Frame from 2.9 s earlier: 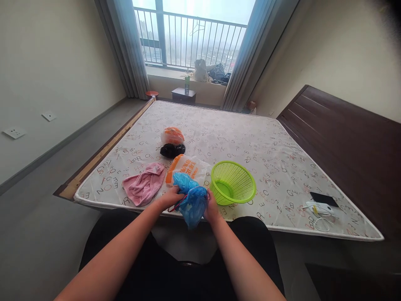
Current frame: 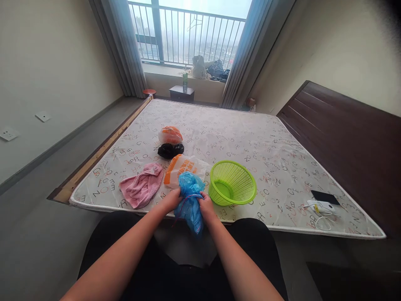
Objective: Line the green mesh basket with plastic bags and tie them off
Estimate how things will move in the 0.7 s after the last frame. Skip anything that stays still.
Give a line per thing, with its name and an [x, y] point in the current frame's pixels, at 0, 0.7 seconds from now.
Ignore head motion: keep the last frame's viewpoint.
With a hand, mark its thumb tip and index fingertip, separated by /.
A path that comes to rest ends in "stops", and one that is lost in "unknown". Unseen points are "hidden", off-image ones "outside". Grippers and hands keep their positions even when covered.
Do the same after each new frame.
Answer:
left hand: [184, 197]/[187, 194] [165, 181]/[168, 174]
right hand: [196, 196]/[195, 193] [207, 190]/[209, 190]

